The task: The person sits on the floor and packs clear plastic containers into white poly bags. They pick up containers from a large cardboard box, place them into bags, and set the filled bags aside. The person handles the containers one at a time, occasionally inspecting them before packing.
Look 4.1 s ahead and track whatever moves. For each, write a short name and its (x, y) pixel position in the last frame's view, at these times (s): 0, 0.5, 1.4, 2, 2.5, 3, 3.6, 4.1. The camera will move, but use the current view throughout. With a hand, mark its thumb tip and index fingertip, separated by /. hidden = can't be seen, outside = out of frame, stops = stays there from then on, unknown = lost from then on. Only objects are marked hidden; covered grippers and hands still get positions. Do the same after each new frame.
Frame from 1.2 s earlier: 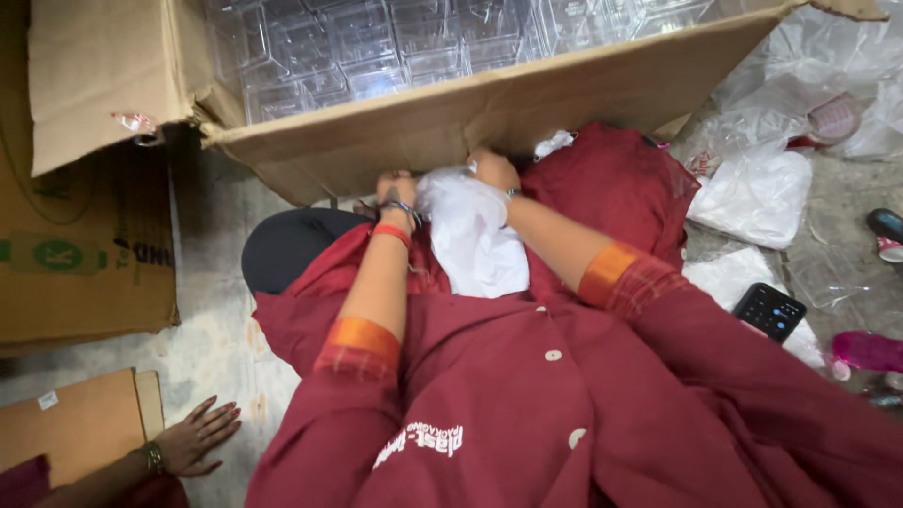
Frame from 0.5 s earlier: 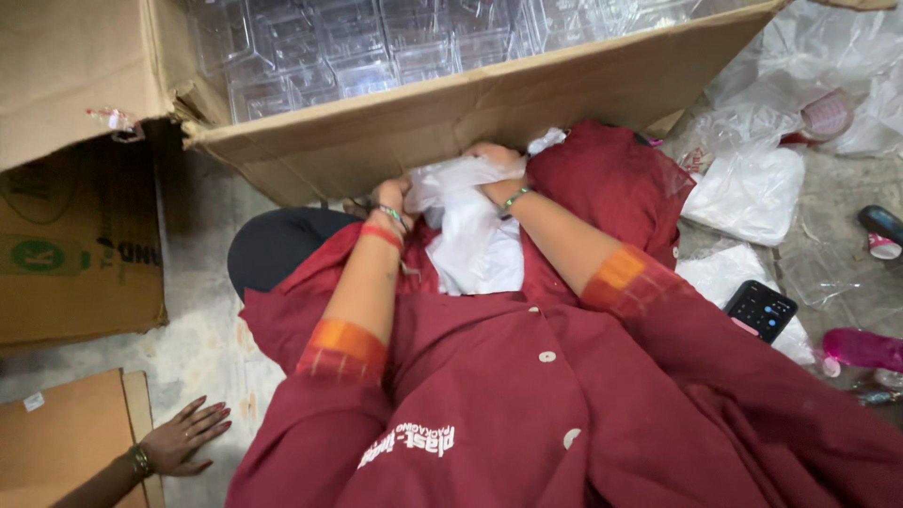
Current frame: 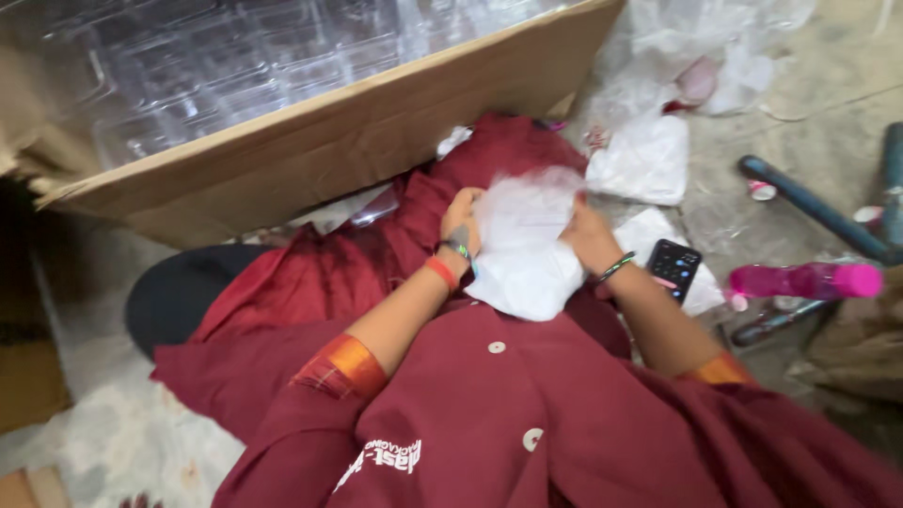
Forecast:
white poly bag: (525, 247) (518, 275) (604, 90) (419, 212) (397, 271) (403, 269) (405, 246) (414, 248)
left hand: (478, 204)/(490, 193) (468, 206)/(477, 197) (312, 191)/(248, 163) (412, 193)/(409, 186) (361, 228)/(362, 236) (302, 208)/(311, 211) (338, 203)/(334, 195) (358, 225)/(358, 215)
right hand: (551, 219)/(544, 204) (552, 239)/(527, 254) (692, 72)/(700, 81) (416, 140)/(399, 128) (405, 212)/(399, 217) (407, 220)/(411, 232) (386, 191)/(393, 190) (415, 181)/(399, 158)

